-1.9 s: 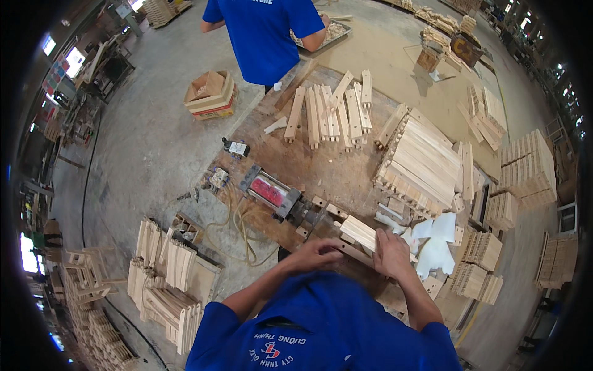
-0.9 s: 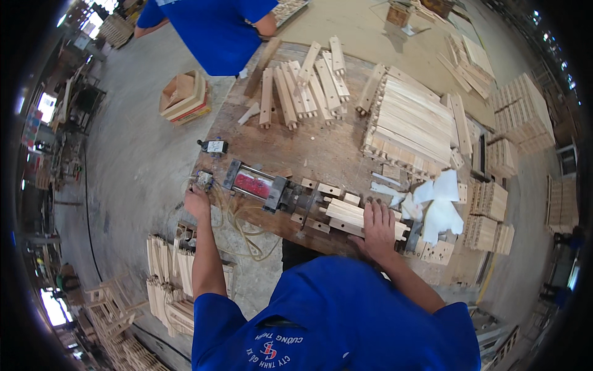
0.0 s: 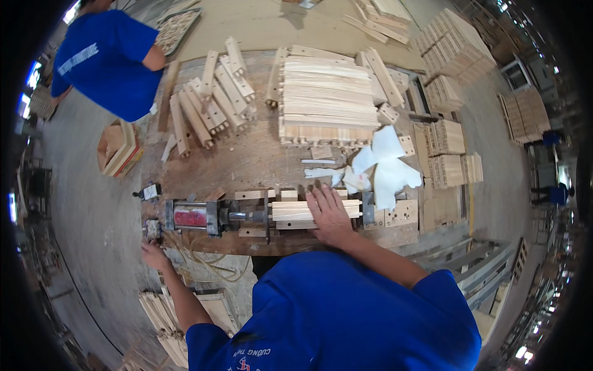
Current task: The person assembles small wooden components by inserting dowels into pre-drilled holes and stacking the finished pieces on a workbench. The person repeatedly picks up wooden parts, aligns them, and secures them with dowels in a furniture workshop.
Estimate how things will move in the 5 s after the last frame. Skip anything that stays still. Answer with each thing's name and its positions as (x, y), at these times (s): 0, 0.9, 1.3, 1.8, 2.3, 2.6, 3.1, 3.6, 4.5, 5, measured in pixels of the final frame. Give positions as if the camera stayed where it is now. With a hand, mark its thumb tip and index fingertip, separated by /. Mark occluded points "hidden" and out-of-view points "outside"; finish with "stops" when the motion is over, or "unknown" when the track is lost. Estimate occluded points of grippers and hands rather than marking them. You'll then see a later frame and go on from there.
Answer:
pair of doweled wooden rails: (313, 211) (315, 213) (311, 211) (311, 176) (346, 114) (350, 112) (359, 115) (331, 127) (342, 154) (332, 139)
left hand: (140, 234)/(145, 236) (143, 233)/(146, 243) (141, 239)/(150, 244) (141, 237)/(147, 243) (141, 238)/(143, 242) (141, 237)/(144, 241) (139, 241)/(133, 246) (145, 213)/(135, 211) (298, 190)/(288, 168) (291, 155)/(294, 127)
right hand: (313, 229)/(311, 193) (311, 229)/(310, 194) (319, 221)/(316, 200) (316, 194)/(314, 165) (362, 99)/(346, 99) (368, 95)/(352, 95) (361, 117)/(356, 113) (344, 151)/(351, 120) (348, 148)/(344, 151) (331, 129)/(328, 135)

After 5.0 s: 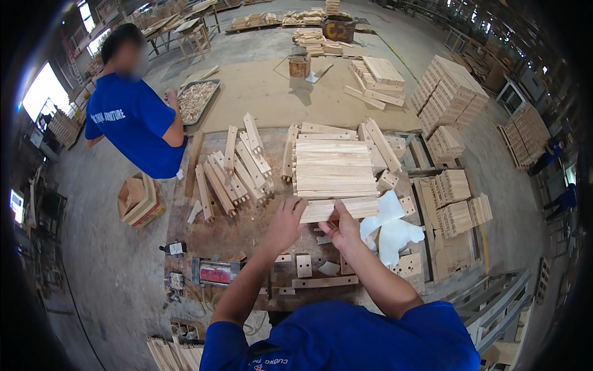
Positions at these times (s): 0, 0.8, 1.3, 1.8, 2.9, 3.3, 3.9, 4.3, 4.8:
pair of doweled wooden rails: (240, 142) (240, 142) (240, 142) (240, 142) (240, 142) (240, 142) (240, 142) (240, 142) (251, 129)
left hand: (305, 224)/(306, 201) (299, 197)/(283, 183) (296, 191)/(289, 178) (295, 191)/(291, 179) (290, 180)/(290, 174) (289, 180)/(291, 175) (278, 182)/(278, 178) (235, 164)/(220, 156) (254, 132)/(242, 135)
right hand: (338, 200)/(336, 206) (378, 188)/(377, 181) (373, 188)/(375, 180) (363, 181)/(377, 176) (369, 183)/(377, 175) (370, 182)/(377, 174) (382, 185)/(387, 177) (388, 227)/(390, 221) (385, 248)/(386, 242)

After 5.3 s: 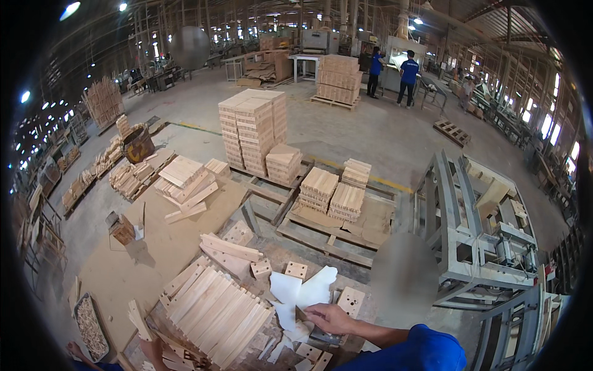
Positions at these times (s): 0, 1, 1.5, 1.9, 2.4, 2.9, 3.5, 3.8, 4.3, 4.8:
pair of doweled wooden rails: (142, 325) outside outside outside outside outside outside outside stops
left hand: (155, 335)/(143, 329) outside outside outside outside outside unknown
right hand: (307, 319)/(304, 311) (257, 369)/(247, 363) outside outside outside outside outside/(287, 368) outside/(288, 368) stops

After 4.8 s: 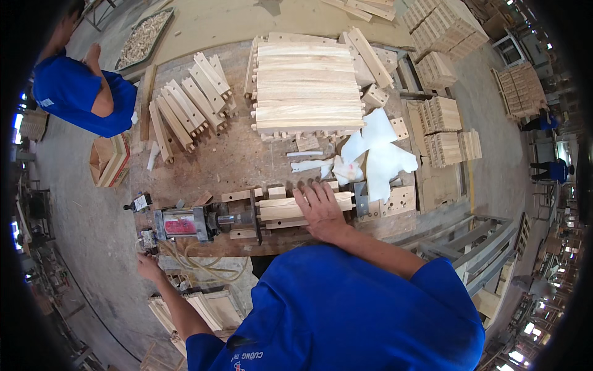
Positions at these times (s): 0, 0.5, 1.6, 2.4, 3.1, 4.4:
pair of doweled wooden rails: (304, 206) (303, 206) (296, 197) (346, 94) (283, 181) (243, 206)
crumpled white wiping cloth: (347, 170) (347, 170) (347, 170) (347, 170) (347, 170) (297, 160)
left hand: (135, 245)/(142, 247) (139, 242)/(141, 252) (138, 248)/(145, 255) (134, 249)/(140, 255) (196, 204)/(167, 187) (256, 237)/(251, 224)
right hand: (305, 225)/(297, 189) (305, 218)/(296, 190) (312, 211)/(309, 189) (364, 76)/(342, 71) (295, 152)/(262, 160) (300, 163)/(294, 150)

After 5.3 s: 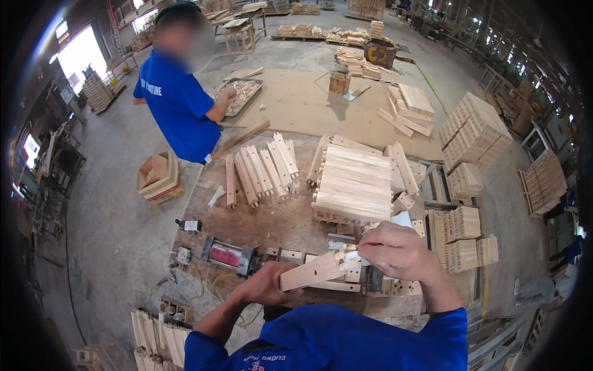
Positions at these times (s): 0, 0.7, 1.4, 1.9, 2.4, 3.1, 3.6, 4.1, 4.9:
pair of doweled wooden rails: (315, 271) (307, 268) (317, 237) (333, 228) (388, 184) (356, 200) (355, 192) (365, 189) (387, 182)
crumpled white wiping cloth: (353, 256) (338, 253) (371, 255) stops
left hand: (299, 294)/(301, 281) (294, 291)/(297, 277) (320, 264)/(321, 253) (344, 259)/(336, 237) (317, 255)/(315, 237) (337, 218)/(333, 188) (360, 216)/(363, 211) (361, 234)/(358, 224) (309, 220)/(309, 215)
right hand: (365, 257)/(363, 252) (352, 248)/(348, 246) (309, 264)/(315, 244) (325, 244)/(337, 228) (378, 183)/(395, 183) (365, 211)/(358, 201) (372, 197)/(376, 177) (350, 210)/(357, 198) (376, 185)/(393, 181)

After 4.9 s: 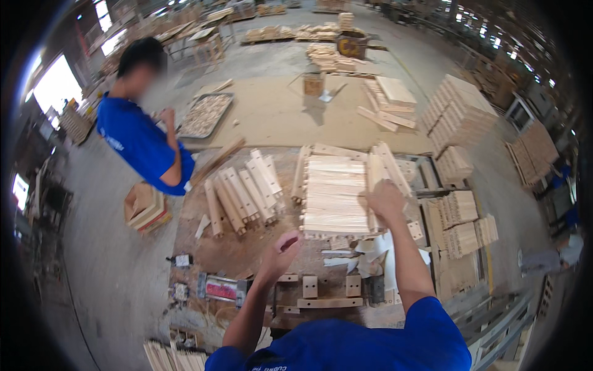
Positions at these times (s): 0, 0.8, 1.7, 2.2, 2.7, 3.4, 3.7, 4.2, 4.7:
pair of doweled wooden rails: (262, 175) (267, 171) (271, 249) (278, 261) (285, 253) (274, 282) (277, 285) stops
left hand: (300, 244)/(299, 237) (284, 177)/(257, 174) (266, 267)/(270, 250) (273, 261)/(276, 253) (275, 251)/(267, 243) (277, 260)/(281, 257) (289, 271)/(289, 264) (295, 276)/(289, 273) (291, 276)/(288, 271)
right hand: (366, 195)/(383, 187) (404, 221)/(422, 204) (278, 273)/(280, 257) (291, 277)/(291, 258) (306, 280)/(309, 259) (307, 246)/(303, 246) (289, 244)/(287, 249) (296, 254)/(292, 254) (295, 253)/(291, 246)

